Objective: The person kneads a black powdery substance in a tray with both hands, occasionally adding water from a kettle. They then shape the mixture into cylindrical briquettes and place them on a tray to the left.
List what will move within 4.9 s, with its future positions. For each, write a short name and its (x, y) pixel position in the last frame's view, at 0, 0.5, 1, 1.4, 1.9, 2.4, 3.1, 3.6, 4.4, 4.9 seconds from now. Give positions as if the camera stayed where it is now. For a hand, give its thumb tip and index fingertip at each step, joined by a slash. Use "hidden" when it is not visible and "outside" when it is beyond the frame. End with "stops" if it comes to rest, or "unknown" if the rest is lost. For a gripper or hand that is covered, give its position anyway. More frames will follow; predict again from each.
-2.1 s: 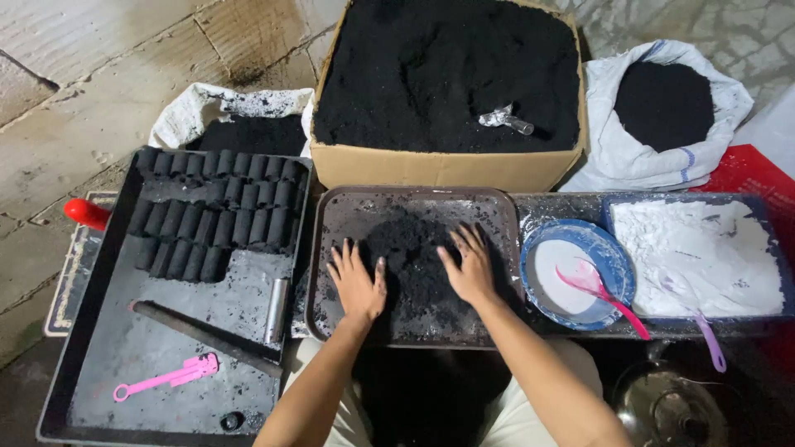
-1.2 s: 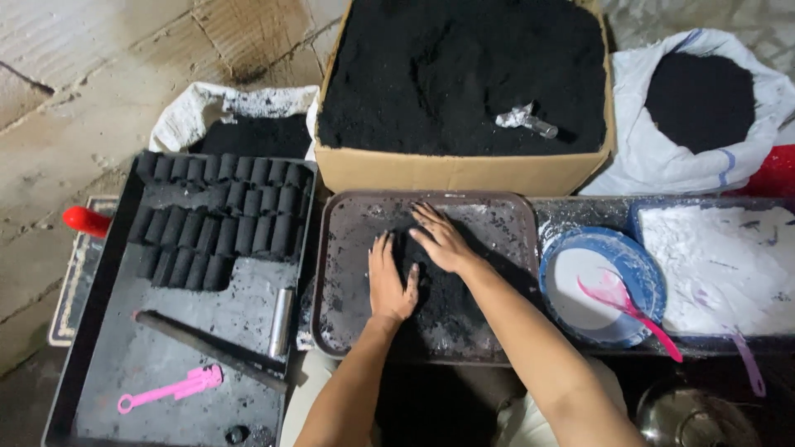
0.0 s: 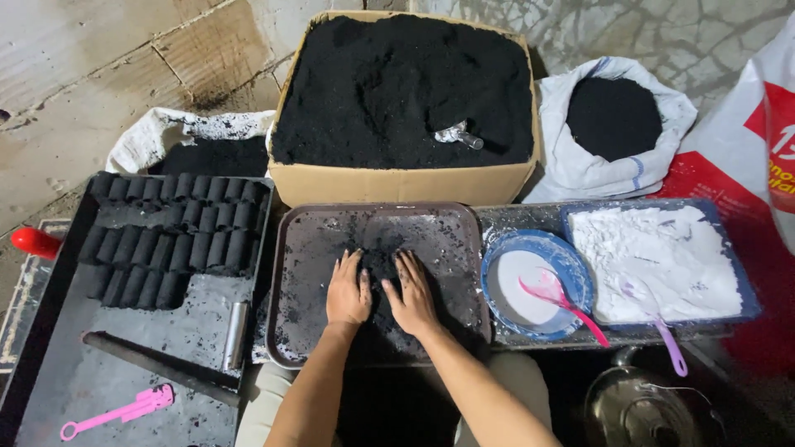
mound of damp black charcoal mixture: (381, 267) (389, 275) (380, 277) (377, 283) (374, 286) (373, 284) (373, 279) (377, 268) (378, 268) (372, 273)
left hand: (365, 271)/(362, 253) (368, 271)/(363, 255) (361, 299)/(332, 277) (380, 324)/(330, 287) (371, 342)/(329, 286) (373, 331)/(348, 256) (367, 310)/(360, 255) (371, 265)/(372, 248) (367, 266)/(369, 262) (368, 286)/(360, 259)
right hand: (382, 281)/(395, 258) (381, 296)/(417, 271) (403, 306)/(444, 288) (384, 313)/(424, 292) (388, 330)/(415, 275) (388, 330)/(391, 252) (371, 319)/(372, 252) (369, 273)/(384, 244) (376, 260)/(386, 266) (379, 251)/(389, 250)

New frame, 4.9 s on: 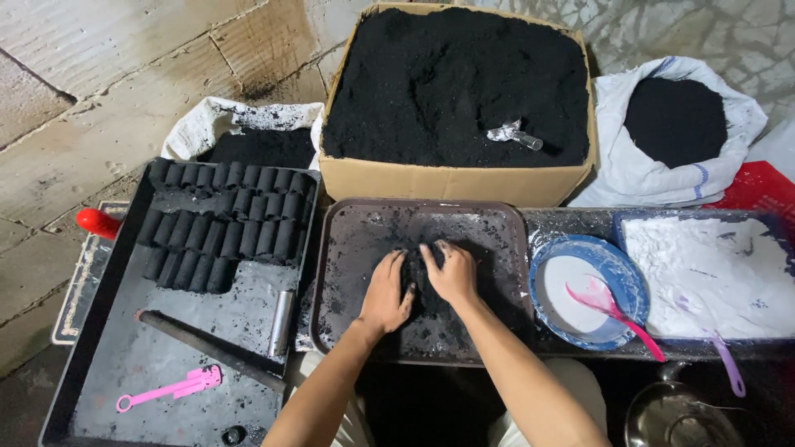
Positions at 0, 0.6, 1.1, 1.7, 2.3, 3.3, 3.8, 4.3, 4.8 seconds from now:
left hand: (413, 282)/(405, 255) (409, 301)/(404, 257) (423, 284)/(404, 259) (406, 271)/(397, 257) (403, 277)/(401, 256) (406, 263)/(406, 255) (403, 262)/(402, 254) (396, 263)/(402, 252) (421, 269)/(403, 255)
right hand: (425, 248)/(434, 247) (412, 325)/(414, 248) (422, 299)/(414, 255) (425, 288)/(412, 258) (427, 267)/(436, 257) (409, 273)/(422, 252) (426, 269)/(421, 260) (429, 285)/(426, 256) (421, 304)/(426, 257)

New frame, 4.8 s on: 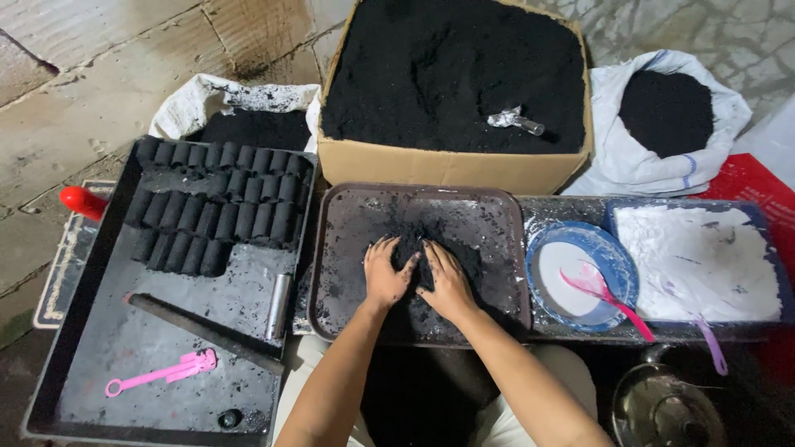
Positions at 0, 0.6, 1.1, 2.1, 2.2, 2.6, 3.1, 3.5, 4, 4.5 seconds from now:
left hand: (420, 254)/(401, 240) (409, 254)/(400, 242) (405, 255)/(400, 241) (403, 260)/(401, 238) (397, 259)/(401, 237) (403, 248)/(401, 242) (406, 253)/(401, 244) (406, 251)/(401, 249) (407, 244)/(406, 243) (401, 248)/(398, 258)
right hand: (419, 290)/(425, 243) (421, 279)/(419, 246) (423, 245)/(442, 262) (422, 255)/(442, 235) (413, 258)/(434, 230) (410, 264)/(421, 233) (420, 259)/(426, 248) (426, 251)/(430, 239) (413, 253)/(416, 239) (418, 248)/(429, 257)

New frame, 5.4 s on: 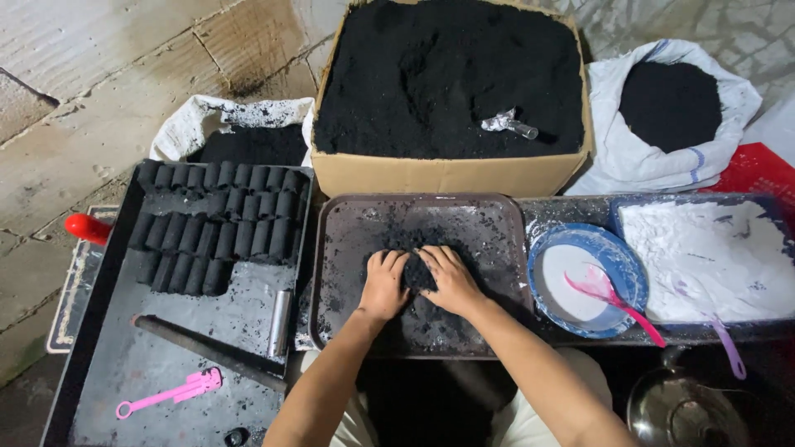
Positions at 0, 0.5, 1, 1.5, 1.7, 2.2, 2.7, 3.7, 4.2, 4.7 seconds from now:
left hand: (408, 292)/(409, 256) (407, 289)/(403, 256) (400, 274)/(386, 241) (417, 265)/(412, 250) (416, 259)/(410, 257) (411, 255)/(406, 255) (419, 305)/(411, 251) (417, 284)/(410, 252) (412, 299)/(404, 253) (418, 259)/(410, 254)
right hand: (422, 290)/(419, 253) (434, 283)/(431, 263) (432, 269)/(450, 240) (420, 267)/(420, 250) (420, 260)/(422, 254) (421, 256)/(429, 263) (421, 316)/(425, 256) (429, 287)/(424, 254) (435, 278)/(434, 252) (422, 262)/(424, 257)

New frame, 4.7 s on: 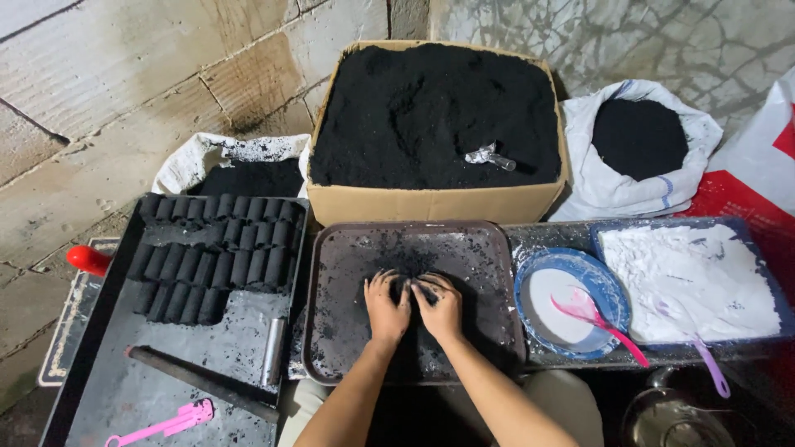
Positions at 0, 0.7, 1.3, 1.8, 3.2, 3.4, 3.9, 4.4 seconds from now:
left hand: (409, 283)/(401, 278) (409, 282)/(402, 273) (408, 279)/(405, 283) (407, 285)/(403, 285) (405, 305)/(402, 283) (402, 308)/(399, 278) (403, 308)/(390, 281) (391, 309)/(388, 282)
right hand: (413, 285)/(415, 280) (420, 295)/(418, 270) (417, 296)/(420, 281) (419, 294)/(421, 280) (408, 297)/(407, 270) (410, 330)/(404, 280) (410, 322)/(403, 282) (417, 319)/(409, 286)

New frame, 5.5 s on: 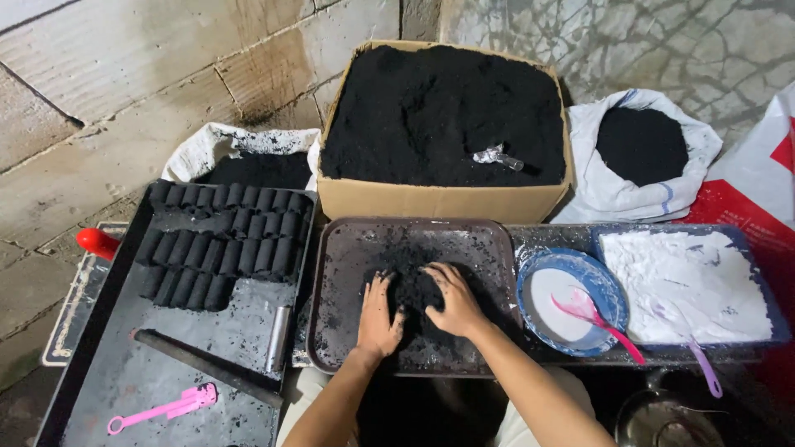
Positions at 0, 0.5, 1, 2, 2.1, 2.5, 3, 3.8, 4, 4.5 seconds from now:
left hand: (403, 303)/(392, 277) (428, 274)/(417, 255) (414, 272)/(414, 275) (384, 276)/(379, 261) (381, 275)/(376, 260) (411, 266)/(394, 260) (414, 284)/(408, 270) (410, 272)/(408, 284) (411, 278)/(404, 268) (409, 287)/(391, 263)
right hand: (427, 309)/(424, 273) (418, 345)/(433, 281) (417, 324)/(418, 275) (418, 295)/(417, 274) (418, 308)/(413, 274) (436, 284)/(453, 267) (418, 286)/(422, 262) (421, 276)/(432, 288) (425, 278)/(427, 277) (419, 344)/(434, 270)

